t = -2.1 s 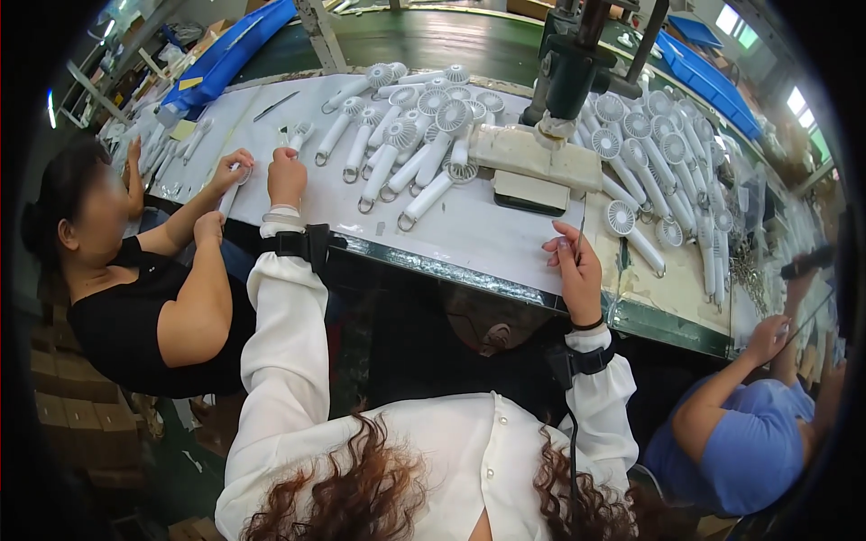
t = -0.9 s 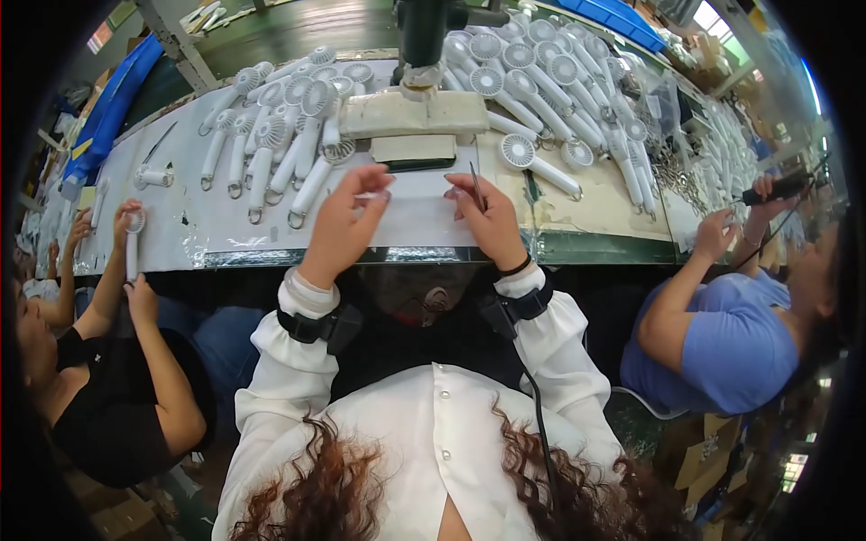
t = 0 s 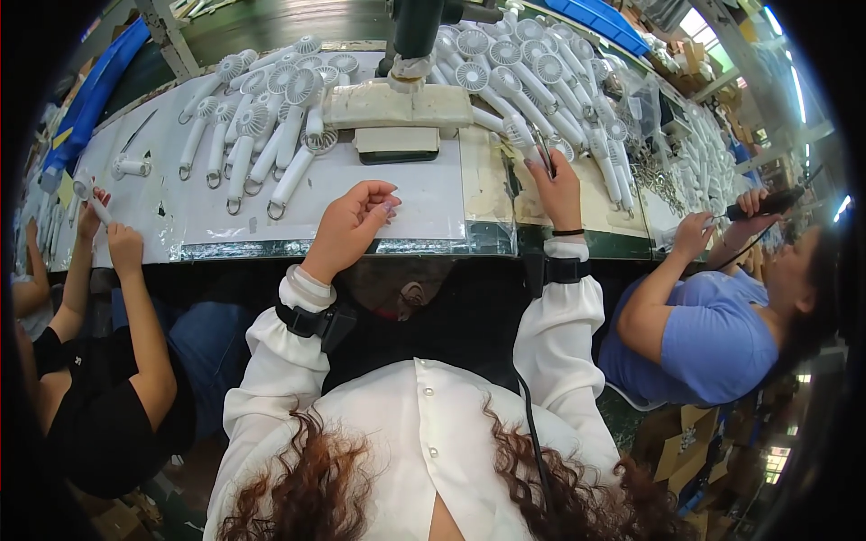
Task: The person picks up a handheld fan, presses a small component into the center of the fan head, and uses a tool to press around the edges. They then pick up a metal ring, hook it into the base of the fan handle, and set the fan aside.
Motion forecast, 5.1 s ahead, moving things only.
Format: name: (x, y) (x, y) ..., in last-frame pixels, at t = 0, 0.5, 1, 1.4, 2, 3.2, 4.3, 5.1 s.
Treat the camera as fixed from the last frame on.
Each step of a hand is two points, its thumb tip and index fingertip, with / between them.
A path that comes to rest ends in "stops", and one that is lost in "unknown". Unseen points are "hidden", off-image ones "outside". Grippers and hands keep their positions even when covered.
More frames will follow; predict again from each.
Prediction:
thin metal hand tool: (544, 153) (536, 157) (522, 165) (460, 187) (415, 188) (458, 162) (456, 169) (429, 168)
white handheld fan with metal ring: (294, 120) (294, 120) (298, 117) (327, 126) (363, 150) (383, 168) (373, 195) (401, 254)
white handheld fan with metal ring: (532, 149) (523, 160) (513, 155) (524, 160) stops
left hand: (385, 206)/(392, 191) (325, 154)/(323, 140) (301, 128)/(285, 115) (325, 134)/(333, 118) (362, 146)/(373, 139) (395, 192)/(379, 174) (387, 212)/(386, 191) (396, 245)/(414, 225)
right hand: (530, 163)/(540, 151) (523, 170)/(537, 155) (509, 168)/(516, 156) (444, 194)/(440, 179) (396, 214)/(389, 190) (429, 177)/(421, 166) (429, 177)/(421, 168) (413, 190)/(406, 172)

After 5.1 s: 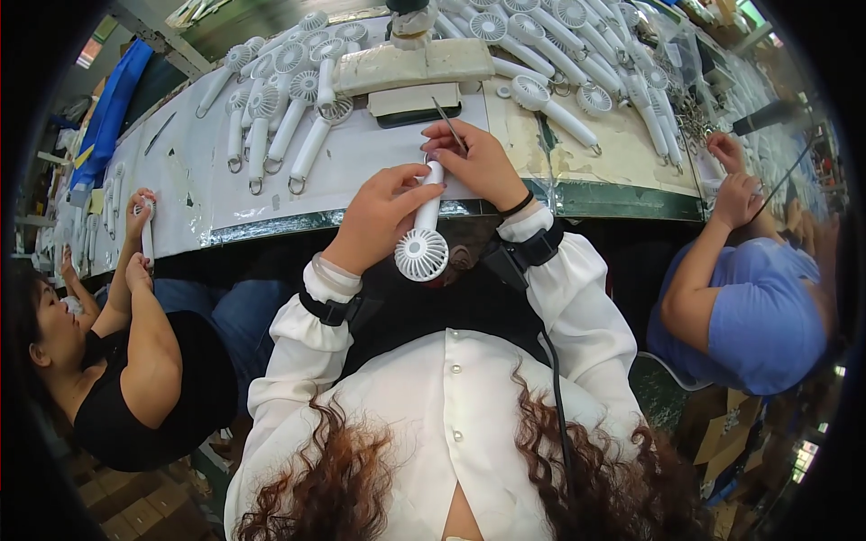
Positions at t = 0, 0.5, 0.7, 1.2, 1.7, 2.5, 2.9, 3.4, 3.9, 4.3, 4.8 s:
thin metal hand tool: (451, 127) (445, 133) (452, 127) (436, 165) (435, 168) (435, 170) (434, 171) (431, 171) (455, 146) (441, 141) (469, 125)
white handheld fan with metal ring: (426, 219) (427, 219) (402, 213) (396, 211) (395, 210) (395, 212) (395, 212) (395, 211) (389, 212) (399, 221) (401, 178)
left hand: (420, 210)/(437, 188) (433, 207)/(427, 169) (411, 200)/(395, 164) (411, 201)/(390, 168) (409, 201)/(392, 171) (409, 201)/(391, 172) (408, 201)/(393, 174) (407, 199)/(392, 173) (401, 196)/(389, 176) (413, 207)/(411, 181) (380, 180)/(404, 154)
right hand: (435, 151)/(427, 134) (432, 154)/(428, 138) (457, 151)/(452, 137) (462, 179)/(444, 159) (462, 186)/(443, 164) unknown

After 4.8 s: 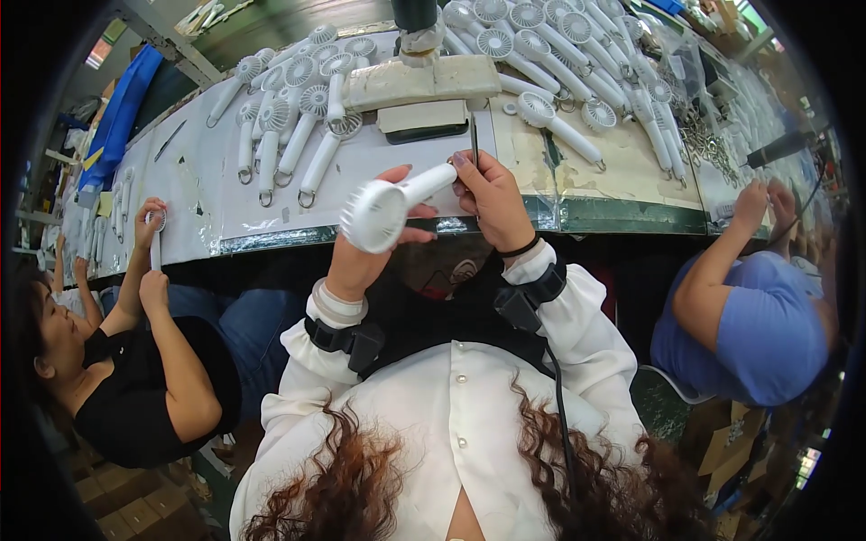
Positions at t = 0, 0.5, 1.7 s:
thin metal hand tool: (475, 142) (444, 145) hidden
white handheld fan with metal ring: (407, 195) (379, 163) (396, 164)
left hand: (387, 198)/(410, 171) (394, 176)/(393, 157) (418, 188)/(396, 177)
right hand: (456, 158)/(447, 164) (436, 165)/(428, 145) unknown

